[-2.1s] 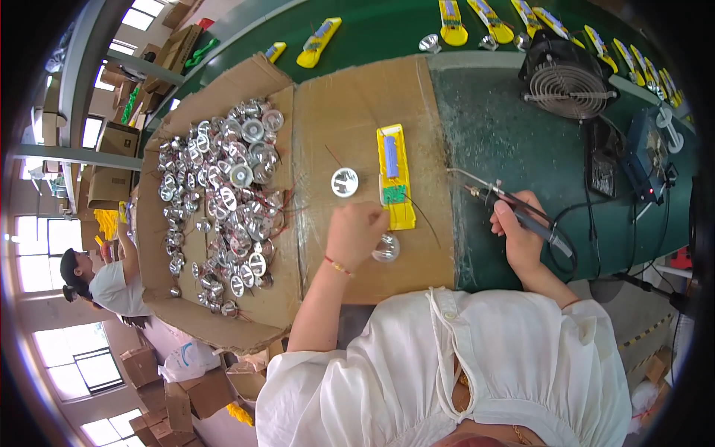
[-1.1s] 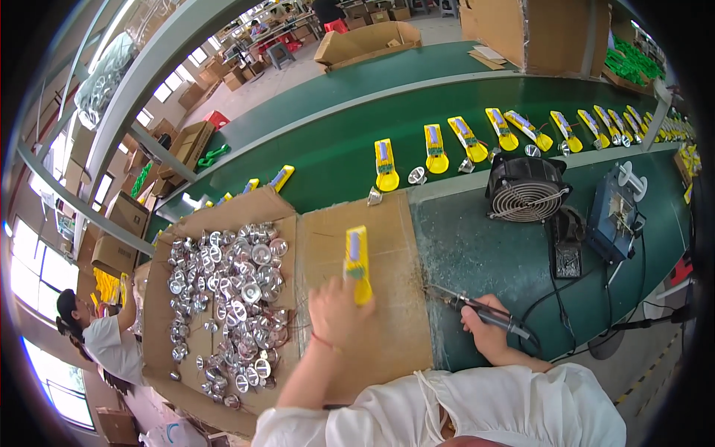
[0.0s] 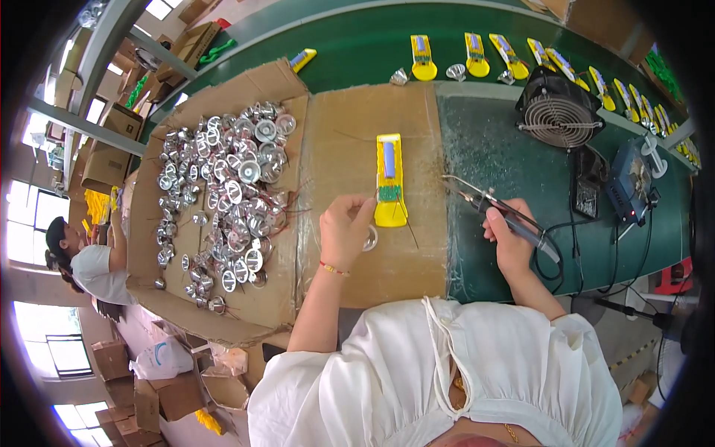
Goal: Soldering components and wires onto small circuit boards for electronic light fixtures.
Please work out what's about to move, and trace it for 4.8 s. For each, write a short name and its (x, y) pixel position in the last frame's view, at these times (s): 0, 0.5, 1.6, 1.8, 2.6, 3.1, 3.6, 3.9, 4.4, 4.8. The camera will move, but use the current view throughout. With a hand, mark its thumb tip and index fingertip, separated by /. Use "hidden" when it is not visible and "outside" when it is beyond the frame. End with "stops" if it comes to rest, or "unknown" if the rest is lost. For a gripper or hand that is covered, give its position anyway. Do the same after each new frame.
soldering iron: (512, 221) (480, 228) (482, 224) (478, 224) (494, 227) (507, 226) (505, 227) (516, 217) (509, 209) (510, 213)
yellow lamp housing with circuit board: (390, 180) (390, 180) (390, 180) (390, 180) (390, 180) (389, 81) (403, 48) stops
yellow lamp housing with circuit board: (302, 59) (302, 59) (302, 59) (302, 59) (302, 59) (302, 59) (326, 55) (382, 88) (397, 193) (397, 193)
silver reflector with wires: (368, 237) (375, 242) hidden hidden hidden (393, 121) (391, 69) stops
pile of silver reflectors: (223, 196) (223, 196) (223, 196) (223, 196) (223, 196) (223, 196) (223, 196) (223, 196) (223, 196) (240, 186)
left hand: (372, 200)/(368, 204) (383, 206)/(379, 210) (384, 208)/(381, 211) (384, 208)/(380, 212) (383, 207)/(377, 210) (374, 97)/(366, 98) (315, 64)/(315, 54) (379, 119)/(361, 87) (256, 258)/(225, 272) (271, 174)/(256, 175)
right hand: (490, 208)/(495, 208) (446, 218)/(453, 214) (454, 212)/(460, 212) (452, 213)/(457, 213) (473, 213)/(477, 212) (484, 211)/(488, 211) (487, 215)/(492, 215) (498, 202)/(499, 204) (496, 196)/(496, 200) (489, 199)/(491, 201)

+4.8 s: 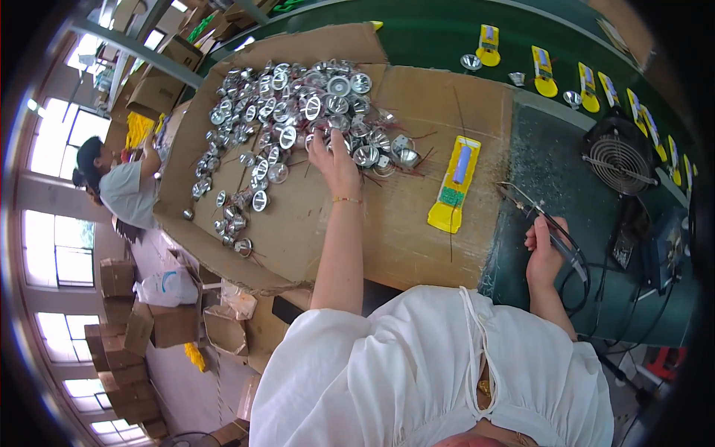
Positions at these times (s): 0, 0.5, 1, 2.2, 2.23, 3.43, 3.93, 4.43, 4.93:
soldering iron: (554, 236) (554, 240) (529, 254) (528, 256) (527, 255) (552, 254) (587, 271) (647, 287) (654, 267)
silver reflector with wires: hidden hidden hidden (425, 225) (426, 224) (418, 228) (471, 64) (465, 55) (465, 55)
pile of silver reflectors: (299, 134) (304, 128) (304, 128) (304, 128) (304, 128) (304, 128) (304, 128) (305, 109) (289, 123)
left hand: (335, 130)/(317, 128) (442, 148)/(434, 143) (435, 200)/(430, 204) (435, 196)/(433, 198) (437, 198)/(435, 199) (430, 200)/(431, 201) (453, 80)/(444, 70) (352, 129)/(365, 98) (235, 140)/(225, 119)
right hand: (539, 216)/(540, 218) (540, 215)/(540, 219) (505, 239)/(514, 233) (510, 235)/(513, 234) (509, 236)/(512, 235) (537, 231)/(540, 232) (578, 244)/(580, 247) (646, 259)/(647, 262) (649, 244)/(649, 251)

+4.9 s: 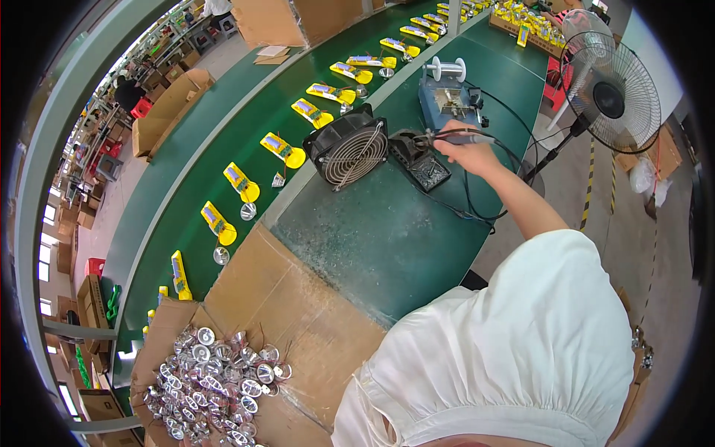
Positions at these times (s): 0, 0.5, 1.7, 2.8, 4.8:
pile of silver reflectors: (210, 389) (210, 389) (242, 370) (240, 376) (249, 406)
left hand: (209, 442)/(188, 437) outside (154, 397)/(158, 406) (161, 392)/(167, 396) outside
right hand: (436, 139)/(444, 140) (396, 201)/(399, 184) (177, 363)/(170, 347) (182, 371)/(179, 360) (191, 371)/(182, 365)

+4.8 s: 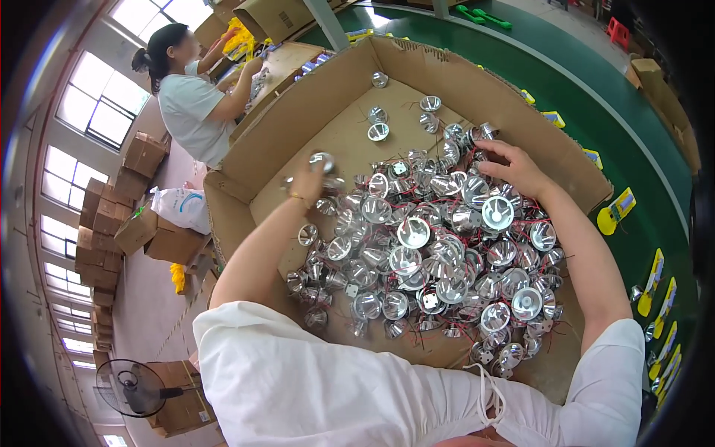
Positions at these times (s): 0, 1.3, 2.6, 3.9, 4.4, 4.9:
soldering iron: hidden hidden outside outside (566, 445) (562, 439)
pile of silver reflectors: (430, 246) (450, 251) (471, 262) stops
left hand: (326, 159)/(316, 152) (455, 168)/(444, 145) (609, 248)/(627, 203) (528, 329)/(539, 315) (532, 311)/(537, 301) (544, 368)/(540, 365)
right hand: (483, 167)/(478, 143) (479, 165)/(472, 158) (590, 438)/(595, 433) outside (558, 424)/(563, 422) (555, 419)/(560, 416)

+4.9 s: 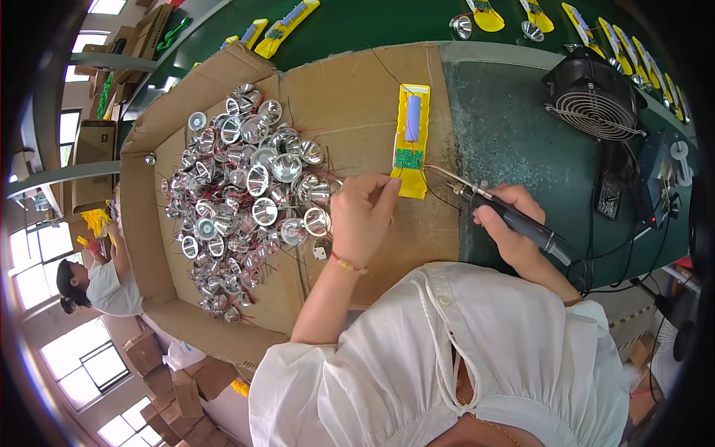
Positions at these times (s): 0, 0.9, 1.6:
soldering iron: (516, 220) (509, 199) (505, 209)
right hand: (481, 208)/(487, 200) (483, 183)/(486, 180) (476, 197)/(484, 194)

